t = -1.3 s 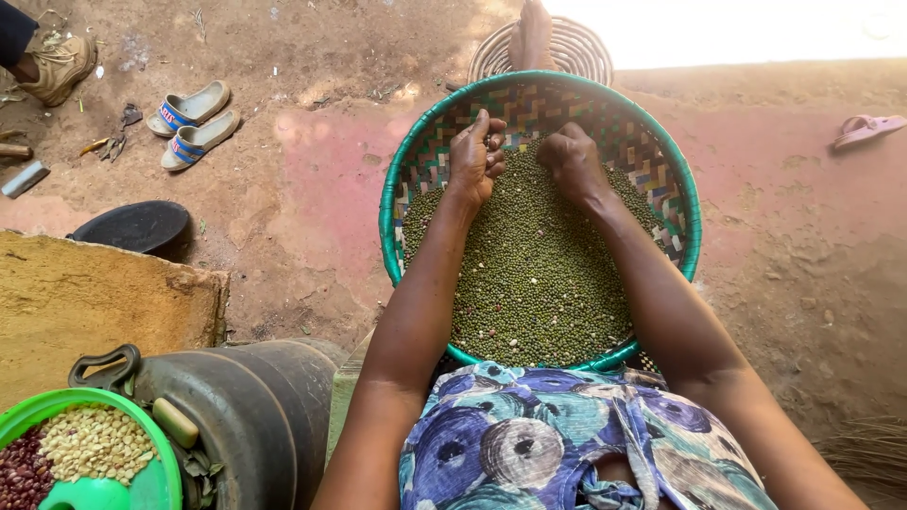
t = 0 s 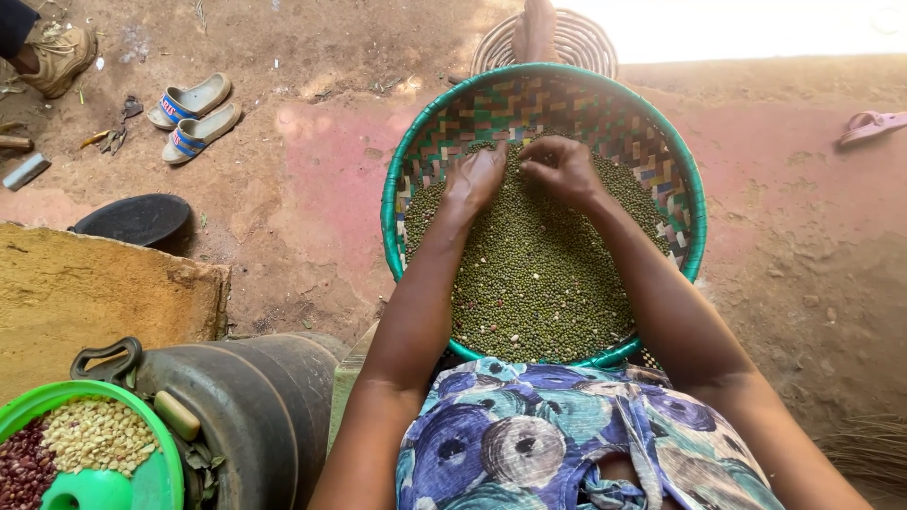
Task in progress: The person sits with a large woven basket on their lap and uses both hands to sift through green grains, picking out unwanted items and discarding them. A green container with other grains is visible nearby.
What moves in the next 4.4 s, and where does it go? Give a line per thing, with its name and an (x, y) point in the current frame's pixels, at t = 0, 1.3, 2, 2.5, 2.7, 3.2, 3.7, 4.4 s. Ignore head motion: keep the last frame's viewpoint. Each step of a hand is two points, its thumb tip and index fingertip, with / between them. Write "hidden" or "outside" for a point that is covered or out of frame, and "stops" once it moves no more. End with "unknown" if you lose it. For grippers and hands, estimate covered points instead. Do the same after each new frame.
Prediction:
left hand: (519, 141)/(501, 172) (471, 92)/(484, 121) (487, 169)/(483, 166) (505, 133)/(506, 148) (488, 116)/(503, 134) (511, 137)/(514, 170) (509, 146)/(504, 146) (503, 133)/(496, 157)
right hand: (521, 170)/(519, 156) (557, 148)/(555, 141) (568, 141)/(557, 139) (543, 181)/(540, 170) (578, 142)/(565, 131) (548, 171)/(547, 161) (545, 152)/(538, 140) (510, 160)/(511, 155)

